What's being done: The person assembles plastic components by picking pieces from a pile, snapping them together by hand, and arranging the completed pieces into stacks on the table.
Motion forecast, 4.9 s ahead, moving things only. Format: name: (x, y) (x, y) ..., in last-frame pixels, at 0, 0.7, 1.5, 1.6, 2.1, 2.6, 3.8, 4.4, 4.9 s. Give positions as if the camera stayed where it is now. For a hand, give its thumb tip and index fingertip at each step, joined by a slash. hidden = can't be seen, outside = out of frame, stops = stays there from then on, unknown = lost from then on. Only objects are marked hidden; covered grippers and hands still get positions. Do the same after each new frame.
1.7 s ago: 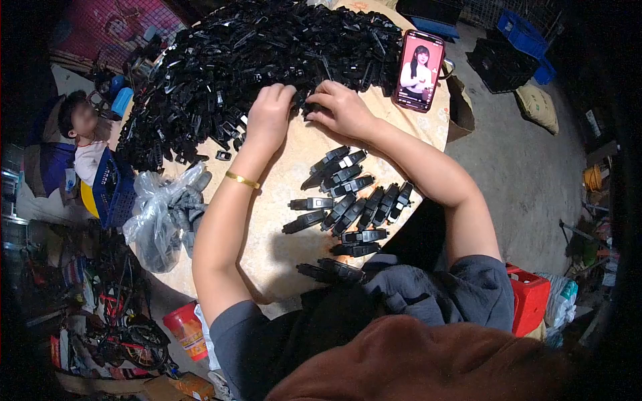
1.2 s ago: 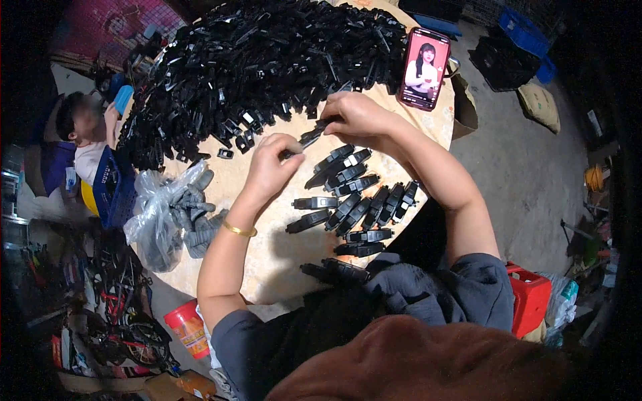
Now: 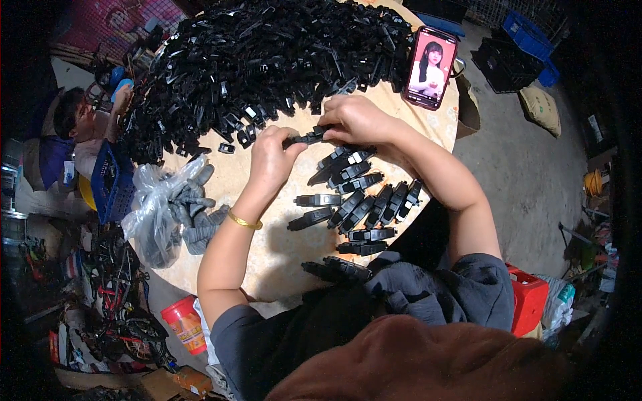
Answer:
black plastic clip: (306, 138) (322, 146) (323, 155) stops
left hand: (301, 147)/(295, 139) (319, 155)/(313, 147) (305, 146)/(310, 126) (303, 149)/(308, 126) (292, 138)/(297, 125) (303, 148)/(304, 138) (303, 143)/(296, 135) stops
right hand: (327, 139)/(323, 125) (320, 135)/(320, 126) (332, 106)/(327, 93) (332, 107)/(326, 93) (331, 112)/(332, 99) (315, 127)/(305, 115) (327, 134)/(319, 120) (324, 137)/(319, 123) (337, 134)/(330, 120)

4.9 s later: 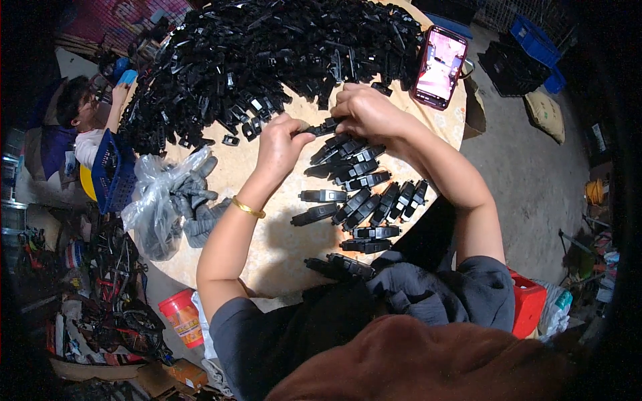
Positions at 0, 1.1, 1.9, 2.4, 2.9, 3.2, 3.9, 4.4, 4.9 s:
black plastic clip: (319, 128) (320, 132) (334, 146) (334, 146) (334, 146) (334, 146) hidden hidden hidden
black plastic clip: hidden hidden (297, 130) (313, 130) (312, 127) (311, 131) (332, 142) stops
left hand: (311, 137)/(304, 129) (322, 134)/(318, 117) (289, 125)/(293, 114) (310, 135)/(307, 124) (306, 138)/(298, 129) (311, 138)/(303, 131) (281, 117)/(267, 92) (284, 124)/(291, 106) (290, 121)/(290, 103)
right hand: (343, 130)/(336, 116) (324, 132)/(317, 121) (326, 112)/(322, 101) (317, 121)/(313, 115) (335, 127)/(329, 114) (325, 136)/(320, 123) (317, 107)/(312, 92) (326, 96)/(318, 78) (324, 121)/(317, 110)

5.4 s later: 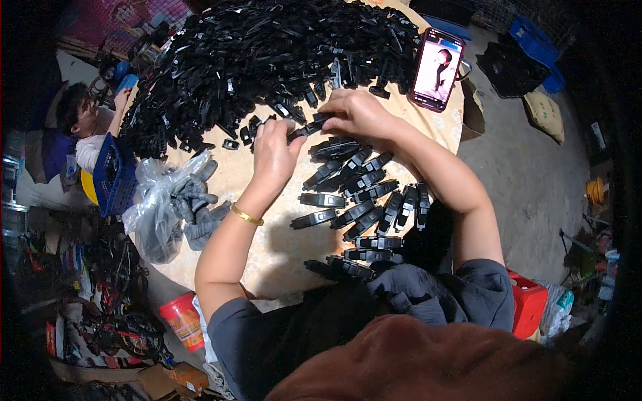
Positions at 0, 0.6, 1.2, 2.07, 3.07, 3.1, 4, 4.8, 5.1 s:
black plastic clip: (308, 128) (311, 134) (323, 154) stops
black plastic clip: hidden hidden (301, 115) (315, 129) (304, 136) (304, 136) (309, 131) (324, 143) (325, 144)
left hand: (299, 140)/(294, 124) (306, 142)/(299, 133) (298, 124)/(302, 107) (309, 139)/(311, 127) (309, 136)/(307, 123) (308, 136)/(308, 123) (306, 140)/(299, 130) (310, 148)/(300, 134) (267, 143)/(243, 120)
right hand: (327, 127)/(322, 112) (324, 138)/(319, 123) (321, 108)/(315, 89) (346, 76)/(344, 68) (343, 88)/(338, 77) (342, 88)/(337, 76) (326, 129)/(322, 117) (330, 145)/(327, 136) (346, 85)/(348, 77)

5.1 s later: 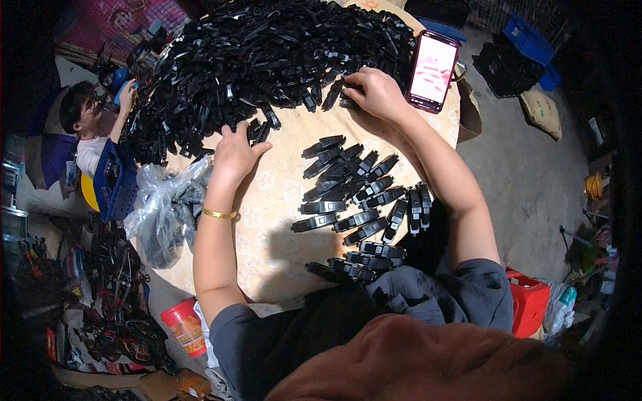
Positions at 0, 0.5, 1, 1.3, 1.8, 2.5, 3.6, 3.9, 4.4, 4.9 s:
black plastic clip: hidden (290, 126) (314, 134) (308, 136) (297, 142) (306, 136) (317, 157) stops
black plastic clip: hidden hidden hidden hidden hidden hidden hidden (288, 118) (304, 144) (304, 140)
left hand: (267, 148)/(242, 125) (283, 137)/(275, 122) (305, 147)/(300, 140) (303, 145)/(300, 131) (293, 136)/(299, 123) (307, 145)/(301, 135) (299, 124)/(298, 113) (284, 124)/(282, 107) (302, 153)/(296, 146) (298, 148)/(293, 136)
right hand: (344, 89)/(346, 82) (341, 106)/(343, 96) (338, 108)/(338, 99) (324, 122)/(316, 107) (330, 141)/(323, 130) (324, 138)/(318, 124) (315, 135)/(303, 115) (316, 133)/(308, 120) (327, 126)/(322, 116) (329, 129)/(320, 116)

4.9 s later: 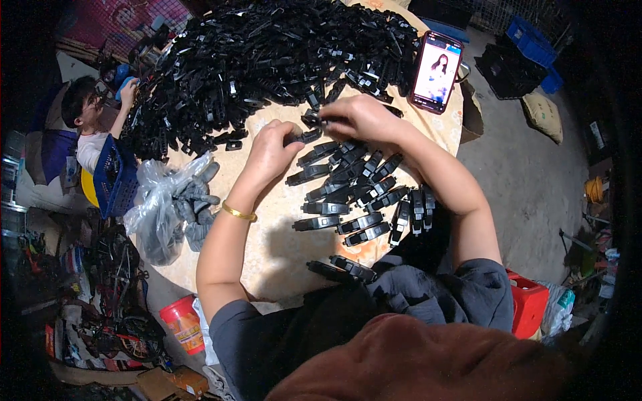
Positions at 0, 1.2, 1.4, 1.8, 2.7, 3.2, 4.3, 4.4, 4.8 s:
black plastic clip: (305, 137) (313, 139) (315, 139) (314, 143) (329, 155) (329, 155) (329, 155) (329, 155) hidden
black plastic clip: hidden hidden hidden hidden hidden (299, 130) (310, 134) (308, 136) (324, 145)
black plastic clip: (391, 110) (391, 110) (391, 110) (391, 110) (391, 110) (391, 110) (391, 110) (391, 110) (372, 99)
left hand: (299, 146)/(294, 134) (308, 148)/(300, 138) (307, 148)/(300, 140) (312, 151)/(307, 142) (281, 100)/(290, 82) (292, 139)/(289, 127) (303, 143)/(298, 134) (307, 146)/(302, 137) (318, 154)/(315, 143)
right hand: (331, 127)/(321, 114) (334, 138)/(325, 123) (338, 139)/(330, 124) (329, 148)/(320, 134) (328, 124)/(323, 116) (336, 141)/(316, 132) (327, 134)/(321, 121) (320, 143)/(315, 129) (364, 107)/(369, 91)

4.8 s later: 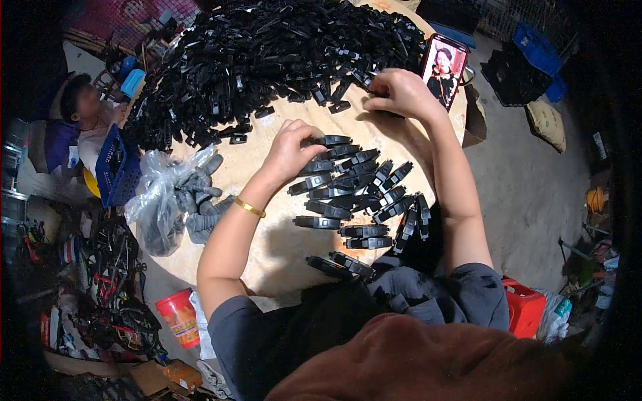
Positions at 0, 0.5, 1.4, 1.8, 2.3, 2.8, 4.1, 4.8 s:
black plastic clip: (376, 97) (316, 122) (320, 131) (319, 129) (322, 128) (326, 138) (328, 144) (328, 144)
left hand: (321, 150)/(318, 140) (319, 132)/(310, 112) (312, 140)/(309, 130) (312, 137)/(308, 127) (312, 137)/(307, 128) (321, 150)/(317, 142) (311, 133)/(307, 124) (314, 135)/(306, 123)
right hand: (369, 105)/(374, 89) (321, 132)/(312, 105) (338, 110)/(333, 104) (324, 120)/(320, 117) (341, 127)/(335, 114) (326, 130)/(327, 122) (368, 79)/(369, 74) (324, 125)/(320, 111)

